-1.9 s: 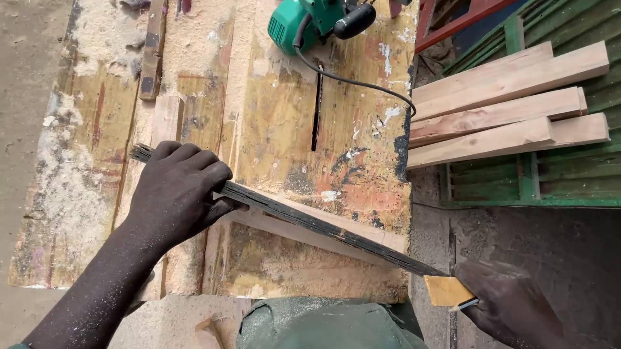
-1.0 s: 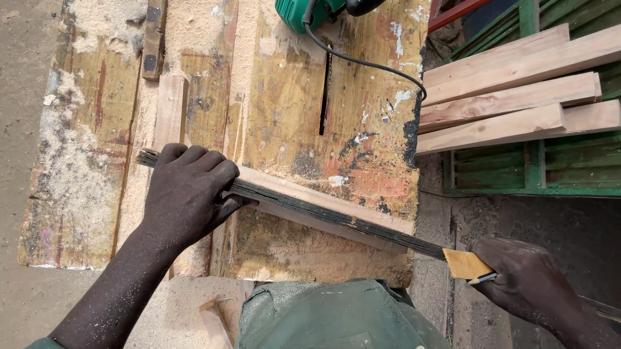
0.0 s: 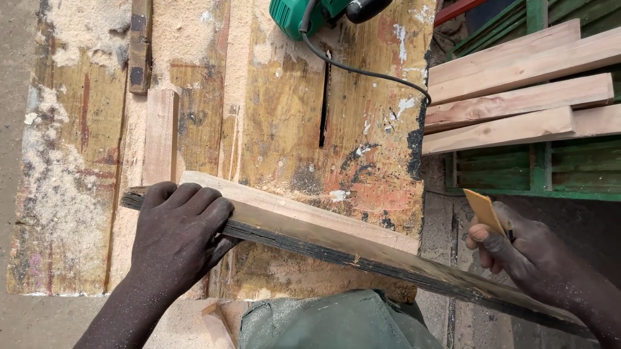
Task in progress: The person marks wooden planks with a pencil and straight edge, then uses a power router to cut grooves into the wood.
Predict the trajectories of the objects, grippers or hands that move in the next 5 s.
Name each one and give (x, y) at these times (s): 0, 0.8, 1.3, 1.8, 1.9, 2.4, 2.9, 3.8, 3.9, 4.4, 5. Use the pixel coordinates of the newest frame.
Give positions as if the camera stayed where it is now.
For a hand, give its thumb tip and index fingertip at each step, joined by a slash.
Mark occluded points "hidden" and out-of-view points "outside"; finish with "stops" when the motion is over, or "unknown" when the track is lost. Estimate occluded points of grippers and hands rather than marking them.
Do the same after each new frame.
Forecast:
long dark plywood board: (369, 257) (334, 241) (337, 243) (343, 249) (345, 248) (342, 258) (348, 264) stops
small yellow wooden strip: (485, 213) (287, 209) (285, 210) (287, 207) (289, 205) (311, 206) (323, 189) (299, 211) stops
black and white pencil: (510, 236) (312, 209) (304, 204) (296, 209) (298, 202) (316, 200) (329, 186) (306, 208) stops
left hand: (239, 237)/(223, 216) (230, 230)/(218, 206) (225, 233)/(217, 210) (230, 235)/(231, 210) (232, 228)/(234, 207) (241, 234)/(235, 216) (246, 239)/(237, 220) (252, 246)/(257, 229) stops
right hand: (476, 228)/(473, 242) (301, 215)/(292, 209) (296, 207)/(291, 214) (305, 209)/(308, 215) (303, 193)/(307, 207) (317, 210)/(308, 202) (331, 186)/(324, 180) (305, 215)/(301, 216) stops

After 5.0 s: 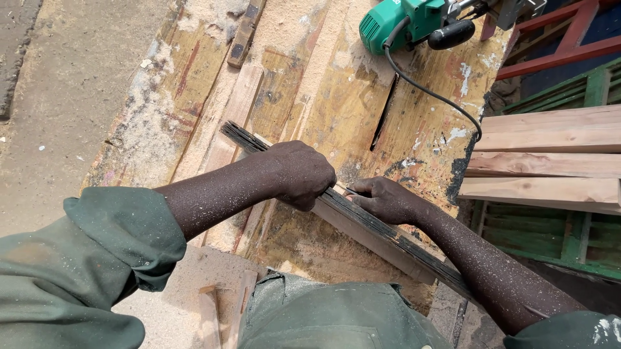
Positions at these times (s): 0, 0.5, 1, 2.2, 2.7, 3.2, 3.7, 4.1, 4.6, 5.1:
long dark plywood board: (388, 236) (392, 238) (393, 234) (403, 231) (404, 226) (400, 228) (400, 230) (401, 231) (411, 225) (449, 238)
small yellow wooden strip: (343, 191) (354, 197) (369, 204) (385, 195) (388, 193) (375, 192) (372, 191) (373, 192) (356, 202) (338, 213)
black and white pencil: (349, 189) (351, 192) (360, 188) (383, 175) (381, 164) (378, 168) (373, 170) (376, 173) (413, 184) (482, 181)
left hand: (307, 199)/(313, 187) (324, 205)/(320, 199) (323, 204)/(326, 207) (321, 190)/(332, 198) (323, 183)/(332, 193) (322, 191)/(332, 200) (320, 191)/(331, 199) (323, 191)/(333, 199) (342, 188)/(340, 170) (417, 170)/(406, 147)
right hand: (350, 195)/(344, 198) (350, 196)/(348, 203) (364, 196)/(354, 195) (382, 164)/(370, 158) (374, 162)/(358, 173) (367, 172)/(360, 184) (365, 177)/(357, 185) (369, 182)/(366, 192) (405, 187)/(389, 199) (419, 215)/(422, 192)

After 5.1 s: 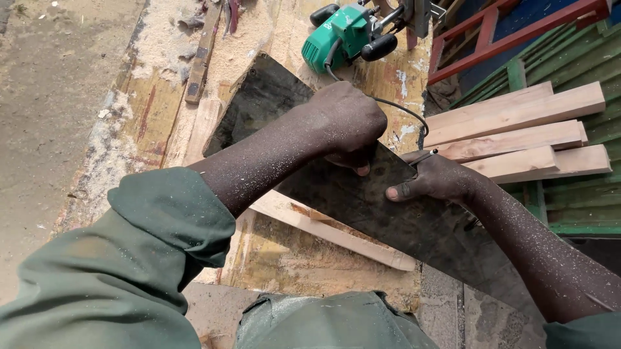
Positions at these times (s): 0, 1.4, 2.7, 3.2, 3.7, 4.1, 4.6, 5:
long dark plywood board: (408, 211) (358, 231) (368, 233) (378, 223) (410, 239) (409, 235) (354, 201) (350, 197)
small yellow wooden strip: (309, 212) (334, 167) (455, 251) (466, 224) (539, 261) (506, 252) (515, 228) (500, 228)
black and white pencil: (423, 157) (341, 179) (468, 274) (477, 256) (536, 283) (504, 274) (516, 255) (501, 253)
left hand: (367, 158)/(353, 140) (299, 212)/(294, 198) (280, 197)/(270, 188) unknown
right hand: (379, 198)/(378, 178) (335, 186)/(351, 176) (443, 271)/(466, 260) (452, 239)/(471, 237) (508, 271)/(528, 267) (481, 261)/(506, 257) (481, 244)/(501, 238) (474, 248)/(497, 233)

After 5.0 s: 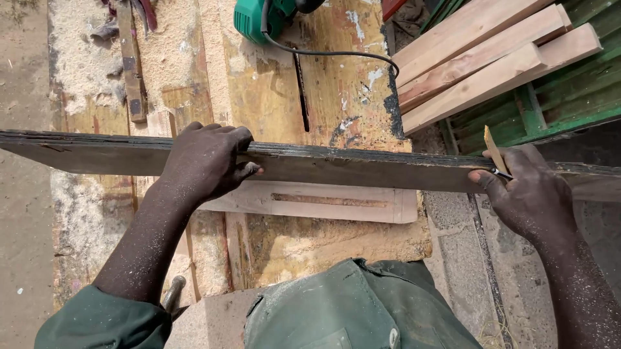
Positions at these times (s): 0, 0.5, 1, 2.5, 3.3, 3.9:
long dark plywood board: (330, 167) (323, 189) (327, 196) (325, 196) (300, 190) (296, 163)
small yellow wooden strip: (495, 150) (523, 174) (529, 187) (537, 189) (452, 111) (303, 157)
black and white pencil: (503, 174) (537, 201) (542, 214) (552, 218) (484, 124) (315, 157)
left hand: (258, 171)/(240, 154) (262, 190)/(246, 181) (268, 197)/(253, 191) (273, 198)/(260, 192) (281, 189)/(262, 183) (276, 162)/(273, 164)
right hand: (473, 178)/(494, 155) (498, 203)/(511, 183) (500, 216)/(517, 199) (509, 217)/(522, 201) (456, 133)/(463, 132) (324, 153)/(315, 158)

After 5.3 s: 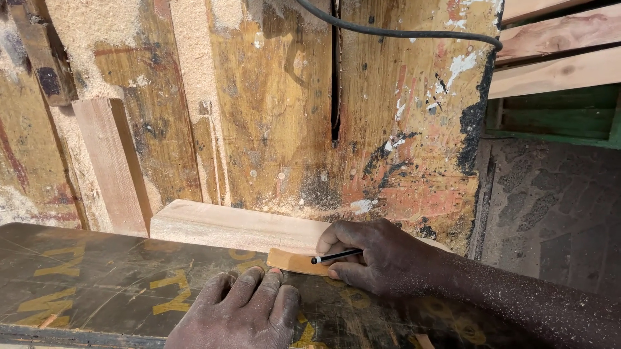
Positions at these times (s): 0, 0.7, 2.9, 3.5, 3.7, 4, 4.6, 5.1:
long dark plywood board: (320, 305) (428, 340) outside outside outside hidden hidden hidden
small yellow wooden strip: (299, 263) (325, 314) outside outside (593, 189) (562, 189) (501, 94) outside
black and white pencil: (337, 256) (371, 337) outside outside outside outside outside outside
pale wooden plank with a groove: (286, 235) (286, 235) hidden hidden (362, 277) (360, 275) (340, 272) (357, 284)
left hand: (281, 296)/(281, 297) (270, 314)/(266, 277) unknown
right hand: (331, 271)/(324, 254) outside/(341, 298) outside outside (615, 216)/(593, 212) outside/(605, 223) outside outside

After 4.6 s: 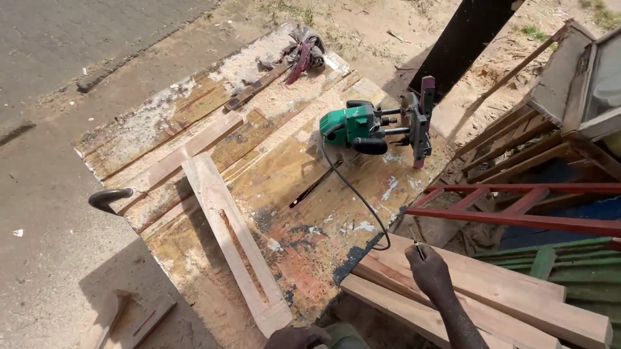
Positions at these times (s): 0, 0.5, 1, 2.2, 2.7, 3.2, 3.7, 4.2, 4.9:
small yellow wooden strip: (378, 260) (371, 180) (381, 193) (381, 193) (381, 193) (381, 193) (381, 193) hidden hidden
black and white pencil: (419, 251) (382, 177) (390, 187) (390, 187) (390, 187) hidden hidden hidden hidden
pale wooden plank with a groove: (236, 242) (240, 242) (239, 245) (221, 239) (221, 239) (232, 270) stops
green power router: (369, 128) (369, 128) (375, 120) (371, 122) (408, 118) (368, 237) (264, 213) (226, 206) (212, 205)
left hand: (326, 344)/(328, 336) (308, 321)/(306, 325) (319, 314)/(319, 318) (268, 250)/(217, 248) (262, 248)/(213, 249) (253, 289)/(288, 288) (125, 309)/(178, 296) (135, 256)/(146, 269) (156, 257)/(163, 271)
right hand: (410, 248)/(412, 252) (378, 180)/(387, 193) (376, 145)/(379, 157) (358, 156)/(370, 148) (406, 129)/(406, 120) (397, 265)/(384, 244) (275, 204)/(274, 190) (230, 197)/(236, 195) (238, 202)/(243, 204)

